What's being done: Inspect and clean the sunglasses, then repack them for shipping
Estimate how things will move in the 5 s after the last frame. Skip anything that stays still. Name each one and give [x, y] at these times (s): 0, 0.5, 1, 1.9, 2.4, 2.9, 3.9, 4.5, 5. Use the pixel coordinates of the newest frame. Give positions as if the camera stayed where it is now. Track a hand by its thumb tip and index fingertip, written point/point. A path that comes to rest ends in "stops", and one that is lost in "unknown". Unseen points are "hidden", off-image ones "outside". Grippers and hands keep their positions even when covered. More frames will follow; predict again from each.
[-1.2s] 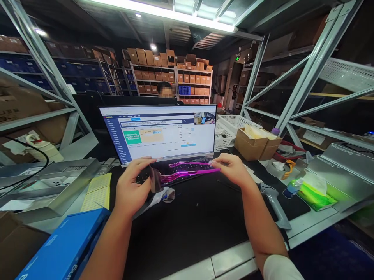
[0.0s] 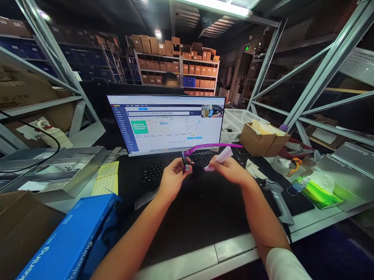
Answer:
purple-framed sunglasses: [202, 158] [203, 165] [194, 155] [99, 135] [157, 151] [192, 161] [183, 162] [158, 145] [171, 152]
pale drawstring pouch with blue cord: [146, 200] [146, 200] [146, 200] [144, 197] [196, 179] [195, 169] [183, 202] [232, 187] [207, 201]
white tissue paper: [223, 156] [206, 170] [199, 161] [99, 129] [165, 150] [195, 162] [191, 164] [168, 146] [177, 150]
left hand: [192, 165]/[189, 159] [196, 173]/[194, 165] [189, 165]/[185, 159] [104, 146]/[104, 142] [154, 157]/[160, 150] [190, 168]/[192, 161] [183, 166]/[185, 162] [160, 151]/[164, 148] [170, 158]/[174, 154]
right hand: [210, 163]/[211, 169] [208, 175]/[205, 173] [209, 160]/[203, 159] [170, 184]/[161, 181] [208, 150]/[211, 156] [199, 160]/[198, 165] [203, 169]/[211, 175] [241, 168]/[248, 171] [221, 171]/[222, 170]

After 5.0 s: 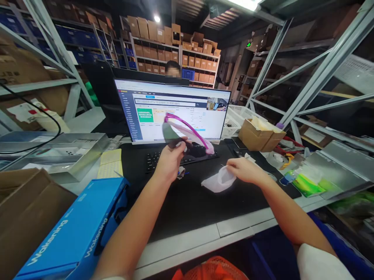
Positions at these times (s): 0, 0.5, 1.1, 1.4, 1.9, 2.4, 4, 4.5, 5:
purple-framed sunglasses: [186, 137] [204, 145] [196, 140] [198, 147] [201, 150] [215, 168] [217, 148] [206, 152] [205, 152]
pale drawstring pouch with blue cord: [219, 180] [212, 164] [208, 147] [205, 145] [209, 151] [229, 165] [218, 155] [208, 161] [209, 159]
white tissue paper: [192, 135] [208, 145] [199, 138] hidden hidden hidden hidden hidden hidden
left hand: [187, 141]/[188, 139] [202, 151]/[198, 148] [197, 147]/[189, 144] [201, 153]/[193, 149] [200, 154]/[196, 147] [210, 170]/[213, 160] [204, 158]/[205, 155] [200, 160]/[201, 164] [195, 153]/[195, 156]
right hand: [228, 158]/[228, 158] [213, 154]/[215, 161] [215, 143]/[215, 147] [203, 149]/[208, 157] [210, 149]/[209, 159] [213, 158]/[216, 166] [217, 144]/[214, 148] [209, 150]/[212, 157] [215, 145]/[212, 152]

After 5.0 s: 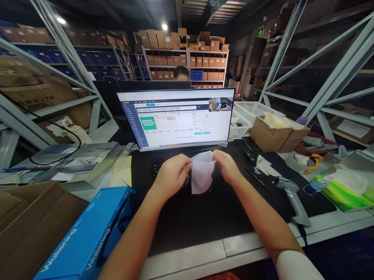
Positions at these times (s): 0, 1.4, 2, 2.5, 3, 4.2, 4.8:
purple-framed sunglasses: [202, 162] [194, 164] [196, 179] [204, 174] [204, 181] [201, 173] [192, 166]
pale drawstring pouch with blue cord: [202, 173] [199, 179] [214, 199] [224, 190] [233, 170] [213, 174] [203, 171]
left hand: [190, 164]/[192, 167] [185, 162]/[189, 153] [195, 175]/[199, 167] [190, 176]/[198, 180] [198, 177]/[206, 175] [207, 184]/[210, 164] [188, 174]/[195, 155]
right hand: [213, 154]/[211, 161] [205, 166]/[196, 167] [203, 182]/[202, 189] [215, 167]/[216, 176] [246, 145]/[235, 151] [229, 177]/[220, 192] [210, 172]/[197, 167]

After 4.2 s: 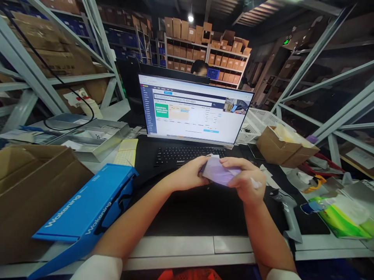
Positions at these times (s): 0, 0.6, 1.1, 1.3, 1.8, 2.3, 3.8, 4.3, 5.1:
purple-framed sunglasses: [209, 168] [200, 160] [195, 161] hidden hidden hidden hidden hidden hidden
pale drawstring pouch with blue cord: [221, 171] [209, 167] [208, 161] [208, 164] [207, 170] [203, 164] [197, 178] [197, 188] [226, 160]
left hand: [211, 180]/[217, 161] [194, 167]/[204, 150] [190, 165]/[203, 154] [191, 167]/[204, 155] [198, 172]/[213, 160] [207, 165]/[210, 154] [182, 144]/[175, 143] [199, 158]/[201, 151] [173, 206]/[167, 214]
right hand: [241, 177]/[228, 189] [219, 168]/[204, 162] [219, 153]/[209, 160] [215, 156]/[207, 162] [210, 159]/[211, 171] [204, 166]/[208, 169] [228, 157]/[229, 162] [194, 179]/[196, 177] [241, 150]/[238, 148]

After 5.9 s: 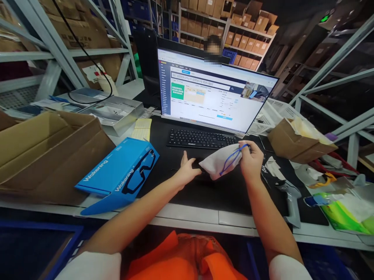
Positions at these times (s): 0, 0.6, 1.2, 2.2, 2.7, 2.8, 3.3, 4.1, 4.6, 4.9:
pale drawstring pouch with blue cord: [221, 162] [210, 166] [208, 170] [212, 170] [211, 169] [208, 168] [211, 166] stops
black zippered glasses case: [203, 172] [207, 174] [206, 173] [213, 172] [211, 173] [210, 174] [212, 172] [207, 167] stops
left hand: [201, 172]/[198, 160] [203, 176]/[199, 163] [202, 170]/[203, 165] [204, 171]/[205, 174] [203, 171]/[206, 169] [202, 170]/[206, 168] [203, 173]/[208, 173] [196, 174]/[194, 169] [196, 182]/[197, 171] [199, 179]/[201, 158]
right hand: [242, 143]/[239, 144] [226, 169]/[226, 163] [216, 172]/[211, 172] [226, 185]/[219, 180] [220, 171]/[218, 172] [212, 173]/[210, 174] [211, 184]/[208, 177] [211, 181]/[215, 156] [215, 181]/[220, 163] [219, 181]/[223, 162]

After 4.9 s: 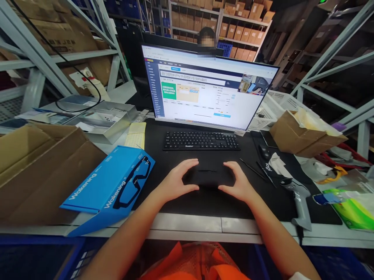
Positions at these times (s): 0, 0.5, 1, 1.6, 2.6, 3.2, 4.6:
black zippered glasses case: [207, 176] [206, 177] [206, 177] [205, 175] [199, 179] [211, 176] [239, 179]
left hand: [197, 186]/[198, 163] [185, 181]/[193, 164] [182, 177]/[183, 179] [189, 164]/[190, 169] [194, 171]/[196, 159] [192, 172]/[198, 162] [186, 209]/[198, 195]
right hand: [219, 186]/[223, 165] [218, 188]/[217, 168] [218, 187]/[217, 167] [211, 187]/[212, 161] [192, 168]/[195, 174] [224, 168]/[226, 172] [243, 161]/[230, 166]

